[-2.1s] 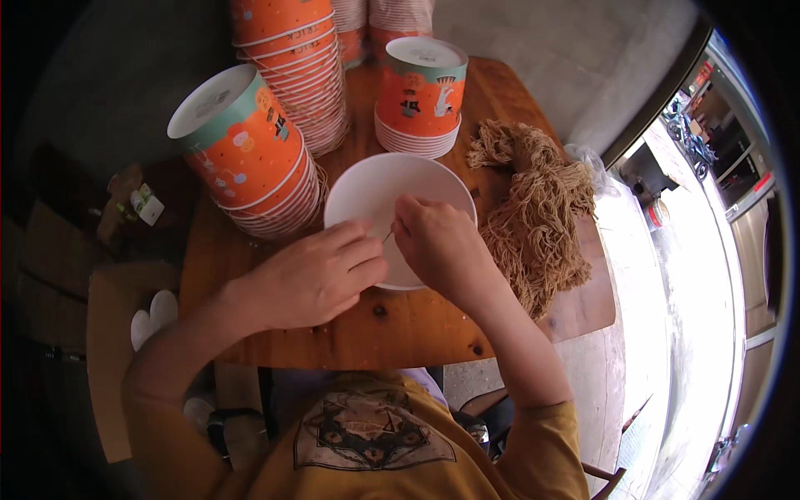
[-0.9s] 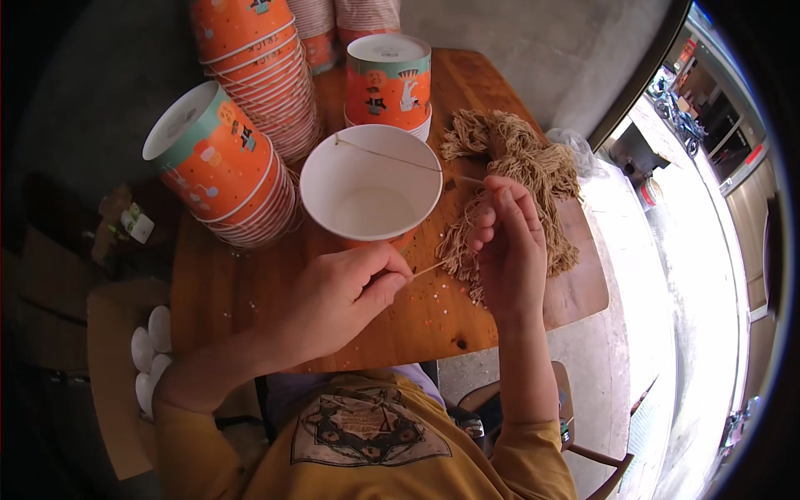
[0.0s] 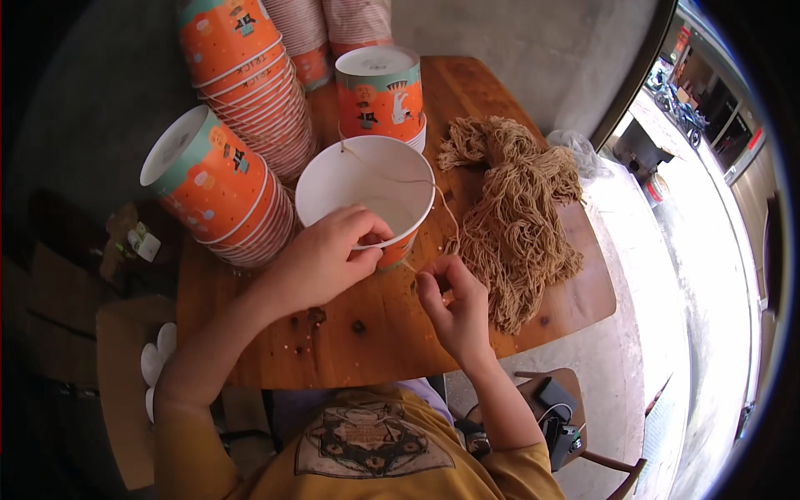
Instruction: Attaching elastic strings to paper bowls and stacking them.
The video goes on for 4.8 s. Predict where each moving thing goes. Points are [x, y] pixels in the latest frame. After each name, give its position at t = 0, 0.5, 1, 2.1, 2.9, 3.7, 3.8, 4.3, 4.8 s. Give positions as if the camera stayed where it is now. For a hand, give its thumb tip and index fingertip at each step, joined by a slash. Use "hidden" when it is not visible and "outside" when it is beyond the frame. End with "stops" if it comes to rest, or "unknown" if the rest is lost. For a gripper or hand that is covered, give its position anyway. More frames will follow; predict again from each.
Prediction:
tan elastic string: [448, 209] [452, 207] [448, 198] [446, 202] [450, 202] [442, 191] [442, 192] [442, 195] [425, 215]
left hand: [373, 248]/[381, 232] [377, 251]/[384, 243] [376, 239]/[393, 216] [381, 280]/[387, 263] [375, 265]/[381, 246] [373, 258]/[395, 236] [376, 260]/[398, 237] [402, 245]/[403, 246] [399, 235]/[393, 227]
right hand: [417, 281]/[425, 278] [404, 274]/[406, 268] [415, 273]/[420, 267] [402, 280]/[404, 280] [409, 285]/[417, 285] [402, 252]/[411, 248] [402, 253]/[410, 247] [408, 258]/[416, 250] [436, 253]/[440, 231]

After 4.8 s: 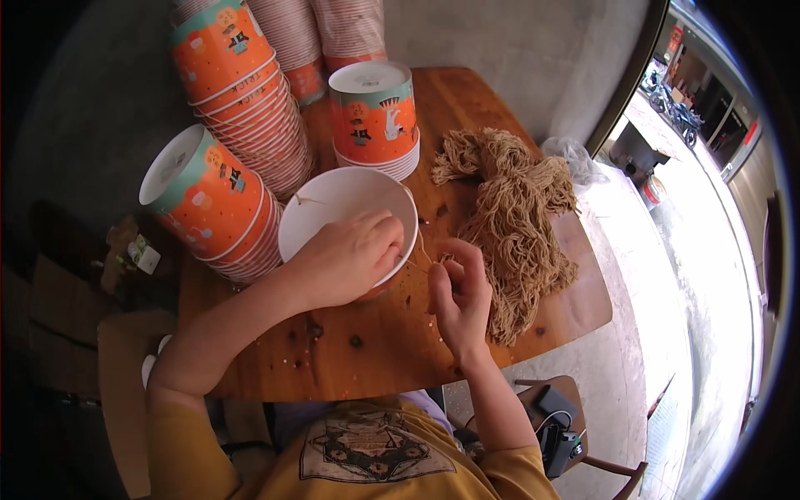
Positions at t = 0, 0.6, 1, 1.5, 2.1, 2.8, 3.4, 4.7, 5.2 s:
orange paper bowl with white inside: [348, 227] [356, 260] stops
tan elastic string: [419, 231] [419, 209] [420, 212] [430, 224] [428, 236] [428, 248] [434, 283] [426, 289] [424, 285]
left hand: [393, 252]/[388, 244] [382, 272]/[393, 239] [389, 289]/[395, 278] [407, 287]/[410, 289] [421, 281]/[429, 277] [421, 282]/[420, 288] [424, 276]/[426, 283] [411, 291]/[410, 283] [412, 293]/[403, 286]
right hand: [431, 268]/[434, 246] [392, 275]/[393, 276] [405, 281]/[400, 277] [418, 299]/[422, 276] [431, 274]/[433, 260] [439, 302]/[443, 286] [423, 311]/[423, 295] [425, 299]/[434, 295] [422, 310]/[429, 300]

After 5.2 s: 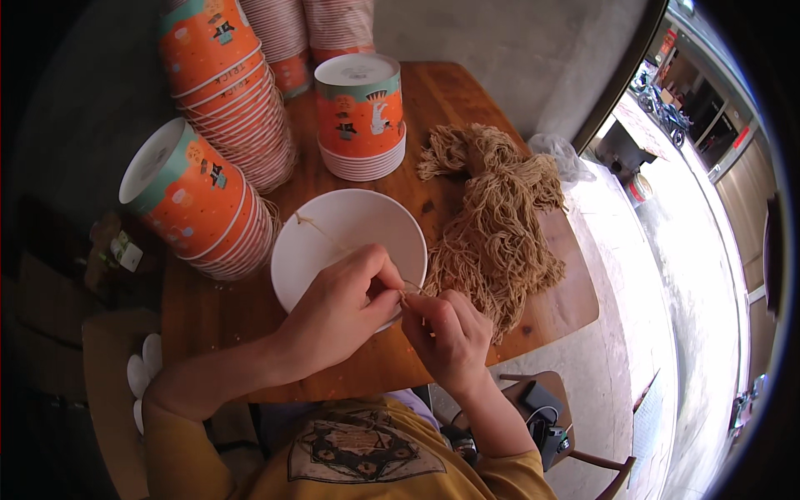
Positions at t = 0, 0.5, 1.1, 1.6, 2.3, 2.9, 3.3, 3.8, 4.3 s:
left hand: [397, 293]/[388, 286] [407, 298]/[406, 277] [401, 302]/[402, 279] [407, 304]/[406, 281] [400, 305]/[394, 280] [401, 301]/[393, 279] [402, 305]/[397, 279] [384, 311]/[388, 301] [388, 318]/[387, 307]
right hand: [408, 310]/[415, 300] [416, 298]/[423, 296] [416, 302]/[422, 294] [423, 316]/[421, 299] [413, 304]/[417, 303] [417, 301]/[424, 289] [414, 309]/[417, 297] [419, 314]/[422, 305] [405, 326]/[415, 306]

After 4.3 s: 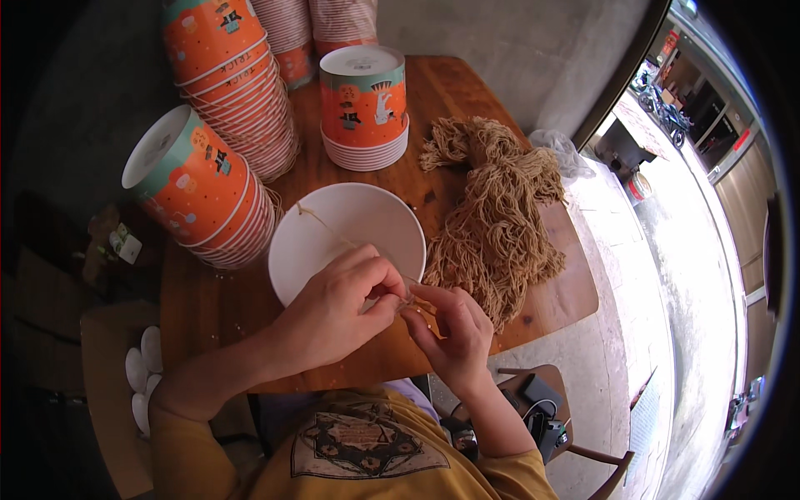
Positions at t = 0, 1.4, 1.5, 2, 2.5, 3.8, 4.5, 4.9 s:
orange paper bowl with white inside: [346, 252] [370, 261] [372, 258] [366, 243] [364, 238] [289, 324] [182, 168] [182, 168]
tan elastic string: [410, 285] [371, 287] [371, 288] [346, 263] [343, 257] hidden [251, 212] [259, 205]
left hand: [392, 303]/[391, 293] [300, 309]/[318, 316] [296, 298]/[309, 307] [343, 279]/[337, 275] [340, 272]/[331, 271] [231, 299]/[238, 295] [169, 268]/[166, 276] [291, 255]/[291, 239]
right hand: [408, 312]/[418, 291] [397, 283]/[385, 278] [393, 280]/[387, 274] [364, 249]/[374, 244] [363, 242]/[373, 239] [341, 329]/[347, 310] [263, 178]/[263, 191] [376, 100]/[376, 74]

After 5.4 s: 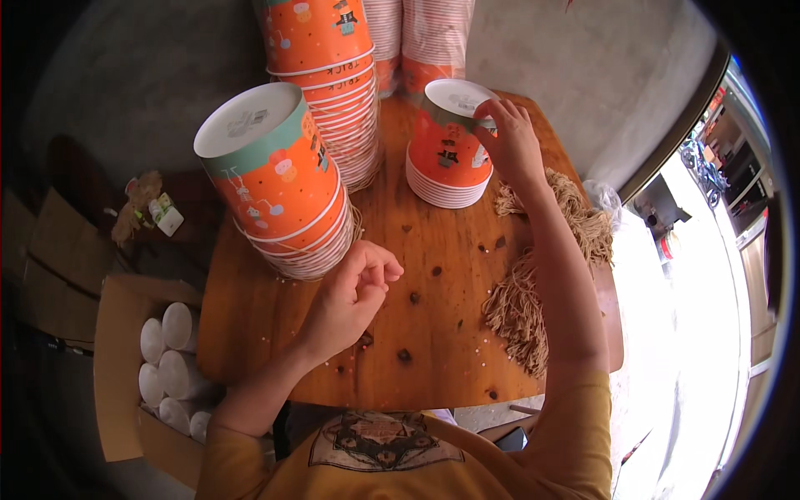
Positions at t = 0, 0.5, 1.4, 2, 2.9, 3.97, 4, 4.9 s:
orange paper bowl with white inside: [452, 132] [459, 128] [431, 232] [408, 262] [408, 262] [428, 245] [429, 246] [434, 251]
tan elastic string: hidden hidden hidden hidden [408, 361] [448, 323] [447, 318] [427, 334]
short stack of orange paper bowls: [446, 194] [450, 207] [469, 190] stops
left hand: [381, 284]/[383, 277] [391, 253]/[395, 239] [430, 279]/[430, 256] [445, 355]/[470, 310] [383, 365]/[384, 361] [396, 281]/[408, 270] [405, 289]/[417, 277] [414, 335]/[419, 327]
right hand: [478, 127]/[481, 115] [490, 103]/[495, 92] [545, 272]/[541, 256] [488, 325]/[494, 311] [445, 366]/[441, 358] [452, 324]/[454, 329] [451, 323]/[453, 326] [431, 333]/[425, 336]

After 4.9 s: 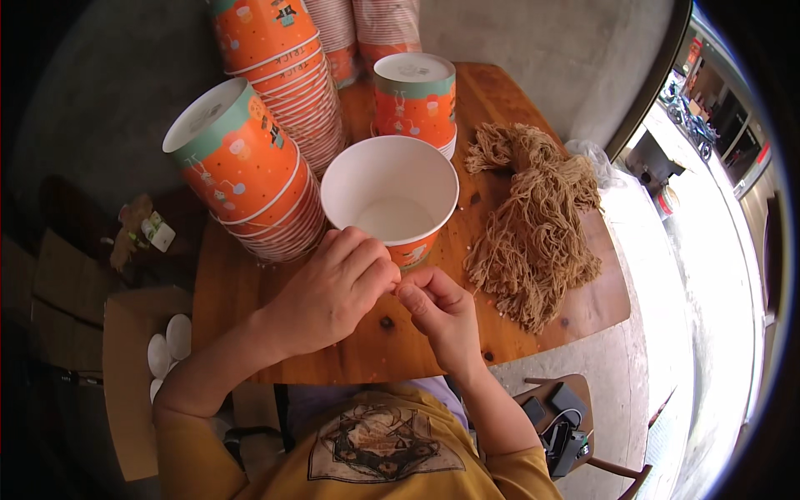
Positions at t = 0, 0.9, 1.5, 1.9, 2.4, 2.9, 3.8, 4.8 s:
orange paper bowl with white inside: [390, 200] [370, 209] [372, 210] [370, 210] [377, 207] stops
tan elastic string: [398, 289] [413, 265] [411, 252] [419, 255] [419, 224] [428, 236] [403, 253] [432, 253]
left hand: [383, 291]/[386, 280] [389, 262]/[404, 241] [400, 243]/[404, 239] [396, 228]/[392, 226] [404, 236]/[419, 213] [428, 234]/[431, 240] [430, 231]/[436, 237] [420, 252]/[450, 210]
right hand: [403, 288]/[398, 293] [416, 261]/[421, 261] [416, 255]/[420, 253] [431, 251]/[436, 243] [416, 233]/[413, 235] [438, 233]/[435, 227] [422, 254]/[430, 250] [431, 260]/[443, 249]

